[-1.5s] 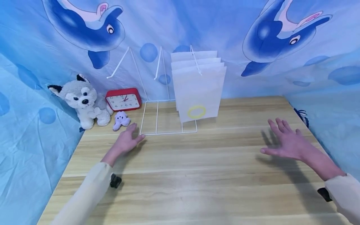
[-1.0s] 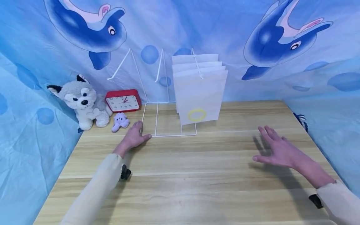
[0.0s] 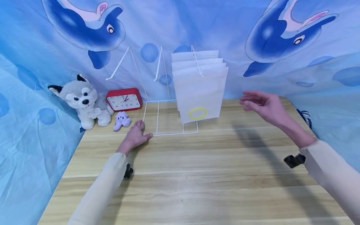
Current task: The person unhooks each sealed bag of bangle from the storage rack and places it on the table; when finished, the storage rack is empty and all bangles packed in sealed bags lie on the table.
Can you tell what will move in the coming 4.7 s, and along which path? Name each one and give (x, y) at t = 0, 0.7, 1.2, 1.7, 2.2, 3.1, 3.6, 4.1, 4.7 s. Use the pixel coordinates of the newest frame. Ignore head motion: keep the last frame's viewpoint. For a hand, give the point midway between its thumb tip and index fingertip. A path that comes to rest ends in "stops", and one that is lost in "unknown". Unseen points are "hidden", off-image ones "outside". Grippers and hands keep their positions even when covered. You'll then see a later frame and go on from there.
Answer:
sealed bag with yellow bangle: (200, 96) (200, 96) (200, 96) (201, 96) (201, 97) (202, 99) (207, 103) (230, 112) (268, 111)
right hand: (242, 98) (228, 75) (224, 75) (221, 72) (217, 71) (218, 71) (225, 72) (249, 83) (291, 85)

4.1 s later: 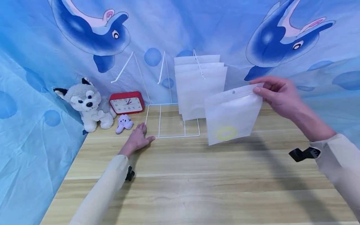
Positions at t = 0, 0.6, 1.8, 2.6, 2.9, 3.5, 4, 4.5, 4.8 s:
sealed bag with yellow bangle: (232, 114) (270, 112) (293, 108) (286, 112) (284, 113) (278, 110) (273, 108) (267, 110) (267, 110)
right hand: (251, 86) (292, 88) (317, 87) (298, 98) (296, 99) (290, 99) (289, 98) (288, 96) (272, 94)

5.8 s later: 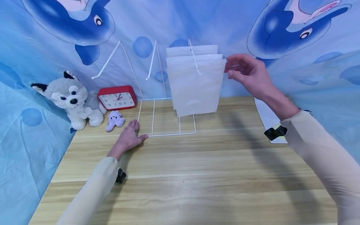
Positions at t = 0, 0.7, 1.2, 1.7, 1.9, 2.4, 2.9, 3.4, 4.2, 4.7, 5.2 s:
sealed bag with white bangle: (196, 88) (196, 88) (196, 89) (196, 90) (196, 92) (199, 97) (206, 100) (228, 107) (259, 117) (253, 113) (246, 114)
right hand: (225, 65) (211, 60) (205, 61) (205, 63) (206, 64) (209, 68) (216, 69) (244, 78) (278, 92) (270, 86) (254, 86)

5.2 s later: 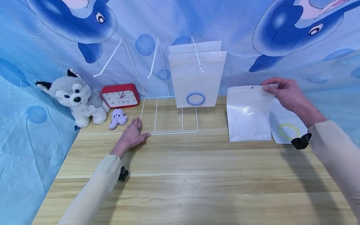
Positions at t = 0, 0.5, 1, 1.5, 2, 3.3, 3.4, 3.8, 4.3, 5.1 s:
sealed bag with white bangle: (250, 114) (247, 115) (247, 115) (246, 115) (245, 116) (243, 122) stops
sealed bag with blue bangle: (196, 80) (196, 80) (196, 80) (196, 80) (196, 80) (196, 80) (196, 80) (197, 80) (197, 81) (199, 89)
right hand: (259, 85) (253, 87) (252, 90) (249, 92) (246, 94) (226, 63) (225, 60) (220, 54) (211, 53) (215, 61)

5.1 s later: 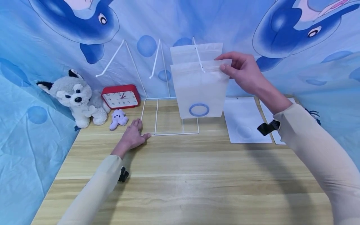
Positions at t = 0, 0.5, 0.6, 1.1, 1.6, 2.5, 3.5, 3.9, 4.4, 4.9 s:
sealed bag with blue bangle: (200, 90) (202, 98) (202, 98) (207, 100) (214, 116) (217, 163) (212, 164) (212, 166) (213, 169) (213, 169)
right hand: (216, 61) (219, 68) (219, 68) (226, 71) (232, 90) (233, 132) (218, 131) (215, 135) (215, 137) (215, 138)

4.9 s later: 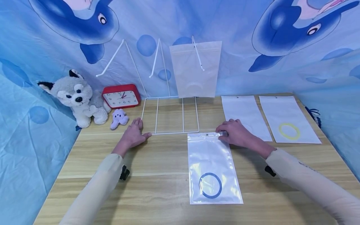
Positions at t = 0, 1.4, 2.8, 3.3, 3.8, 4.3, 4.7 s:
sealed bag with white bangle: (196, 70) (196, 70) (192, 71) (193, 78) (196, 90) (199, 100) (200, 103)
right hand: (216, 137) (221, 66) (204, 45) (207, 49) (212, 59) (216, 65) (218, 67)

